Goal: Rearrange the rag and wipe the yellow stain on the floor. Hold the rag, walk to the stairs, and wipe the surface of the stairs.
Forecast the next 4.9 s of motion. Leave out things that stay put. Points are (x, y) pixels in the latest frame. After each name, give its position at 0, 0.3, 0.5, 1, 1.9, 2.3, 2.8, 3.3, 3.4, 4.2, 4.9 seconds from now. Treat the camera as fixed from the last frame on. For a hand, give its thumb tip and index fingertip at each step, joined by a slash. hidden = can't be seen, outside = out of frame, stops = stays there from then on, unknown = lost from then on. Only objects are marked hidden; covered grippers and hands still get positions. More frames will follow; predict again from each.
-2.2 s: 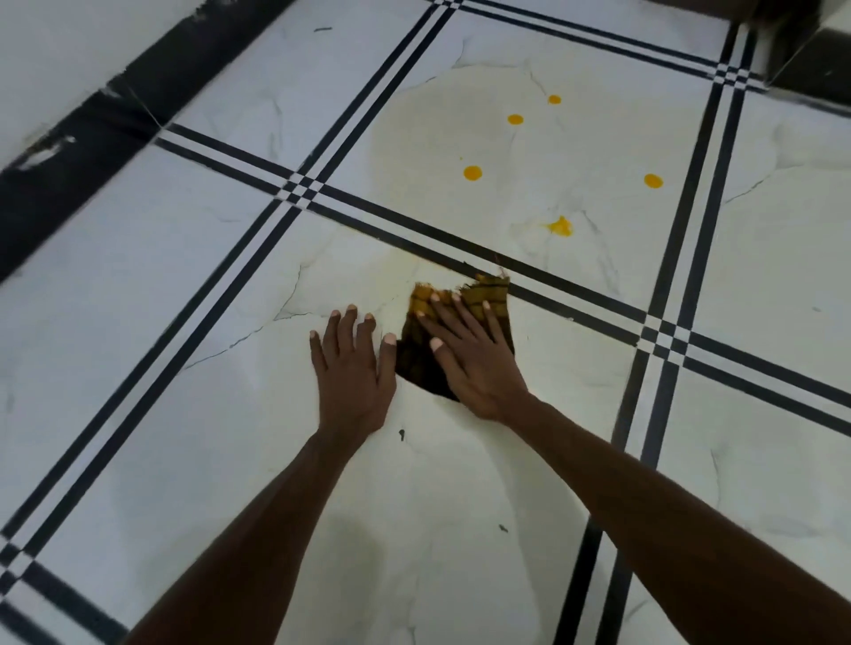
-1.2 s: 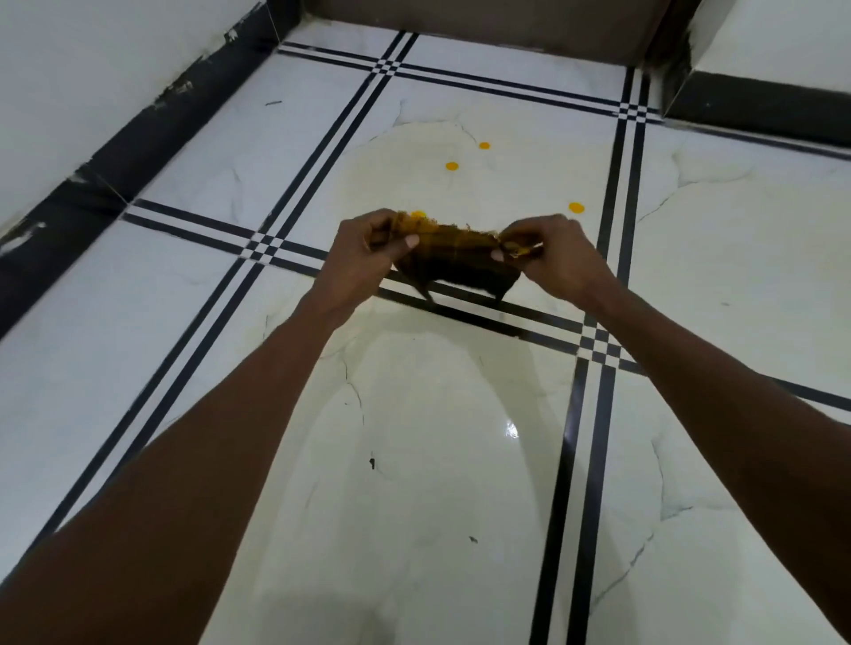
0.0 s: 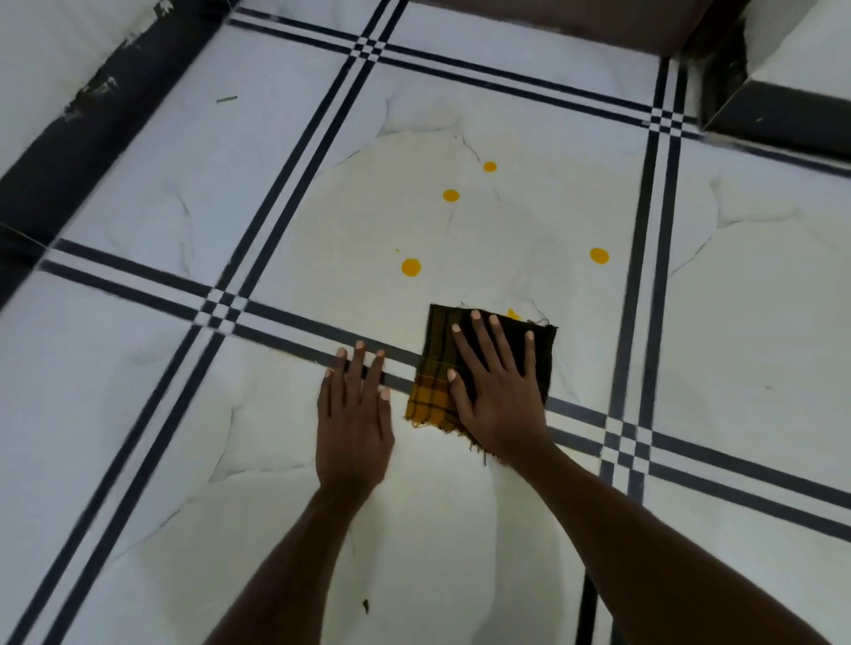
dark and yellow plaid rag: (481, 374) (479, 363) (480, 286) (507, 246) (409, 272) (428, 255) (493, 277) (505, 222) (452, 278) (487, 293) (470, 296)
left hand: (380, 390)/(374, 354) (377, 381)/(371, 354) (363, 300)/(347, 267) (362, 289)/(344, 253) (353, 292)/(327, 257) (370, 290)/(343, 251) (374, 296)/(346, 255) (390, 289)/(365, 247) (391, 291)/(366, 250) (373, 287)/(364, 250) (453, 248)/(435, 250)
right hand: (458, 370)/(464, 326) (455, 361)/(464, 315) (458, 282)/(466, 247) (485, 245)/(485, 211) (397, 292)/(377, 257) (409, 264)/(400, 231) (472, 284)/(469, 248) (478, 221)/(483, 194) (433, 293)/(423, 258) (477, 309)/(460, 274) (508, 245)/(497, 237)

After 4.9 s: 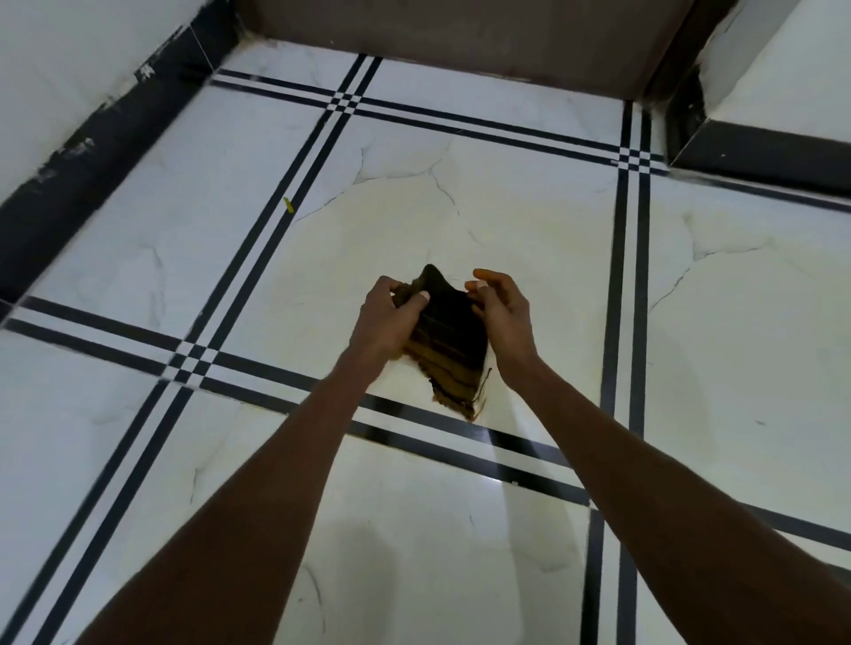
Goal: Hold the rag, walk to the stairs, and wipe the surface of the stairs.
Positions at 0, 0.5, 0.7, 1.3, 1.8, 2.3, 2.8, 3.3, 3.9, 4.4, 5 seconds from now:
dark and yellow plaid rag: (445, 339) (445, 103) hidden hidden hidden hidden hidden hidden hidden hidden hidden
left hand: (425, 292)/(408, 294) outside unknown
right hand: (482, 286)/(471, 278) (534, 80)/(475, 144) unknown

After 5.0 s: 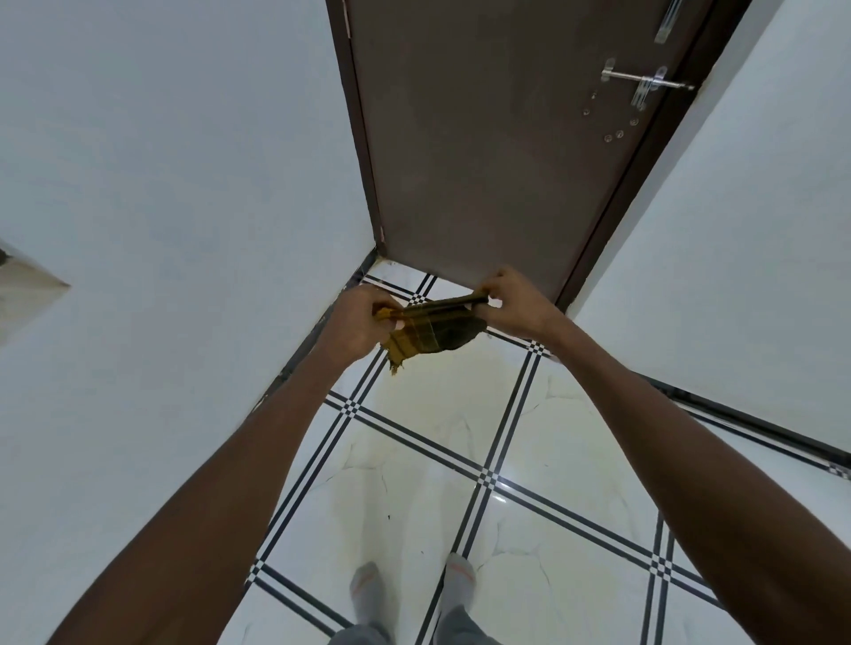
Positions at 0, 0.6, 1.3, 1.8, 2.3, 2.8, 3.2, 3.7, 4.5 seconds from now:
dark and yellow plaid rag: (433, 327) (432, 358) (438, 308) (411, 331) (255, 449) outside hidden hidden hidden
left hand: (404, 322)/(398, 311) (407, 303)/(394, 308) (412, 314)/(407, 294) (364, 304)/(362, 308) (172, 458)/(199, 455) outside unknown
right hand: (470, 304)/(469, 306) (462, 319)/(471, 312) (472, 303)/(471, 299) (447, 302)/(437, 298) (256, 425)/(251, 415) outside unknown

